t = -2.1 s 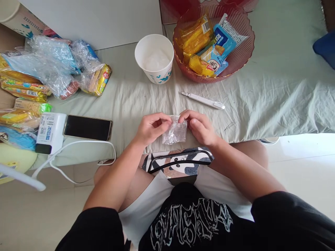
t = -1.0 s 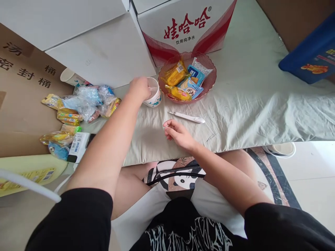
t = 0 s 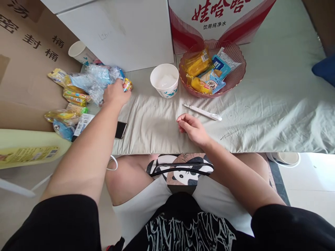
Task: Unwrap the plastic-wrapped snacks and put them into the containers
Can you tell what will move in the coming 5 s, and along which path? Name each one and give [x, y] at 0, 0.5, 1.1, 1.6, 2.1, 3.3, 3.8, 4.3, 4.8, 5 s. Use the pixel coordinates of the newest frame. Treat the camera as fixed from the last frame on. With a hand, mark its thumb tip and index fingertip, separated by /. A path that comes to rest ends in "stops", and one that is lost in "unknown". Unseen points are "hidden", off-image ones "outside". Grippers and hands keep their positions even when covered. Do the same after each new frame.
bunch of yellow snack bars: [127, 85] [169, 136] [178, 119] [173, 121] [175, 121] [153, 103] [174, 119] [176, 127] [176, 127] [173, 128]
clear plastic wrap sheet: [126, 84] [170, 138] [178, 120] [172, 122] [175, 122] [152, 103] [174, 122] [168, 126] [163, 128] [161, 129]
white craft knife: [204, 112] [204, 112] [204, 112] [204, 112] [204, 112] [180, 121] [206, 110] stops
left hand: [136, 94]/[125, 87] [166, 126]/[171, 134] [178, 122]/[176, 110] [176, 130]/[175, 108] [178, 133]/[178, 120] [154, 105]/[149, 109] [173, 121]/[165, 104] [155, 119]/[155, 111] [143, 119]/[142, 111] [158, 131]/[159, 122]
right hand: [175, 121]/[178, 122] [176, 133]/[176, 116] [185, 113]/[186, 103] [181, 120]/[175, 114] [183, 119]/[178, 112] [183, 125]/[186, 133] [185, 127]/[184, 116] [194, 124]/[192, 112] [196, 129]/[191, 120] [194, 132]/[190, 133]

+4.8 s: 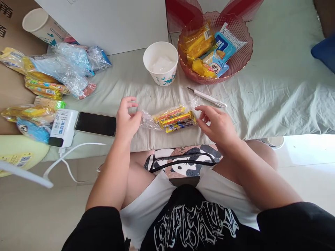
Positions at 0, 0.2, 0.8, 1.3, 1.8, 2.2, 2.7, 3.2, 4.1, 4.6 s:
bunch of yellow snack bars: [176, 119] [174, 120] [171, 128] [166, 126] [163, 129] [174, 135] [170, 133] [235, 22] [213, 54] [213, 54]
clear plastic wrap sheet: [163, 121] [162, 121] [152, 128] [150, 131] [150, 138] [149, 138] [150, 130] [147, 131] [146, 134] [155, 135]
left hand: [138, 111]/[136, 102] [158, 124]/[157, 114] [147, 106]/[146, 113] [150, 118]/[146, 121] [151, 125]/[148, 129] [156, 116]/[158, 125] [145, 107]/[148, 115] [143, 108]/[146, 118] [150, 110]/[152, 119] [151, 118]/[154, 126]
right hand: [199, 119]/[194, 110] [199, 122]/[195, 124] [185, 135]/[179, 133] [172, 146]/[173, 149] [174, 135]/[163, 124] [173, 134]/[165, 121] [178, 131]/[172, 128] [220, 59]/[230, 55] [207, 69]/[206, 69] [174, 98]/[168, 95]

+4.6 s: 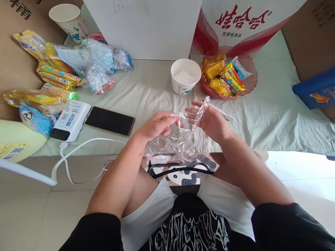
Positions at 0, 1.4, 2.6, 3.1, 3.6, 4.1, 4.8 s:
clear plastic wrap sheet: [178, 136] [187, 121] [190, 122] [192, 120] [196, 121] [196, 126] [195, 125]
left hand: [178, 120]/[177, 128] [163, 97]/[160, 104] [166, 99]/[163, 104] [158, 103]/[154, 103] [162, 107]/[156, 107] [165, 112]/[160, 103] [193, 122]/[189, 109]
right hand: [203, 105]/[188, 103] [218, 110]/[216, 111] [223, 104]/[221, 106] [231, 103]/[230, 106] [245, 101]/[230, 115] [250, 103]/[230, 103] [195, 124]/[197, 122]

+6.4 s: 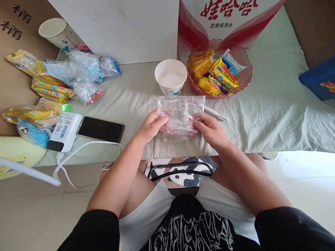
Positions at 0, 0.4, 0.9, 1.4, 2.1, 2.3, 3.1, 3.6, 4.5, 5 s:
clear plastic wrap sheet: [181, 116] [182, 126] [197, 112] [184, 128] hidden hidden hidden hidden hidden hidden
bunch of blue and brown snack packets: [88, 91] [88, 91] [88, 91] [88, 91] [88, 91] [88, 91] [100, 96] [173, 112] [179, 121] [174, 116]
clear plastic wrap sheet: [87, 89] [87, 89] [87, 89] [87, 89] [87, 89] [87, 89] [98, 95] [172, 112] [179, 120] [174, 116]
left hand: [171, 119]/[170, 115] [169, 118]/[166, 124] [177, 120]/[172, 115] [185, 123]/[184, 131] [153, 111]/[155, 121] [140, 113]/[143, 125] [154, 129]/[160, 131] [171, 126]/[169, 120] [176, 124]/[178, 111] [173, 124]/[172, 114]
right hand: [189, 122]/[190, 122] [197, 116]/[197, 126] [199, 121]/[203, 124] [187, 127]/[192, 123] [168, 86]/[167, 84] [162, 84]/[158, 81] [106, 116]/[98, 107] [174, 142]/[167, 121] [185, 123]/[186, 109] [195, 119]/[187, 114]

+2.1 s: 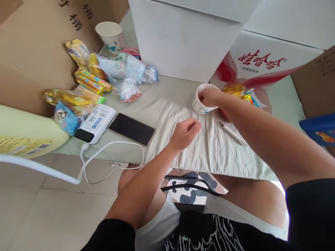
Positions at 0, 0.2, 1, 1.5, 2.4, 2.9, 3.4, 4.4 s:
white craft knife: [232, 133] [232, 133] [232, 133] [232, 133] [232, 133] [232, 133] [232, 131] [217, 136]
bunch of blue and brown snack packets: [129, 91] [129, 91] [147, 98] [211, 127] [209, 135] [205, 130] [194, 118] [188, 109]
clear plastic wrap sheet: [128, 89] [128, 89] [145, 97] [211, 127] [210, 135] [207, 130] [195, 118] [189, 109]
left hand: [204, 123]/[198, 131] [195, 122]/[189, 133] [190, 138]/[191, 141] [213, 139]/[204, 133] [212, 138]/[211, 126] [207, 137]/[205, 128] [196, 125]/[195, 122] [192, 118]/[186, 109]
right hand: [199, 102]/[202, 101] [199, 100]/[199, 98] [148, 116]/[141, 106] [206, 154]/[204, 133] [216, 138]/[216, 126] [224, 137]/[217, 131] [231, 136]/[228, 133] [211, 140]/[212, 150]

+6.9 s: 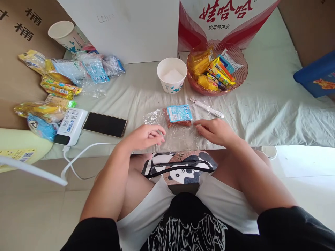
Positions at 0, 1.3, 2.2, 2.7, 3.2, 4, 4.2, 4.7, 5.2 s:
bunch of blue and brown snack packets: [180, 115] [181, 120] [235, 52] [235, 49] [238, 48] [224, 69] stops
clear plastic wrap sheet: [170, 125] [165, 131] [168, 113] [149, 94] [143, 93] [143, 94] [147, 97] [179, 119] [189, 104]
left hand: [163, 140]/[163, 139] [166, 109]/[162, 113] [155, 108]/[155, 113] [153, 107]/[153, 113] [152, 110]/[154, 112] [150, 108]/[151, 112] [156, 110]/[156, 117] [166, 124]/[166, 130] [152, 107]/[152, 113]
right hand: [196, 126]/[194, 126] [177, 128]/[175, 114] [231, 54]/[241, 33] [228, 55]/[236, 37] [240, 41]/[241, 39] [233, 50]/[241, 37] [221, 60]/[228, 53] [188, 114]/[190, 116] [223, 109]/[226, 99]

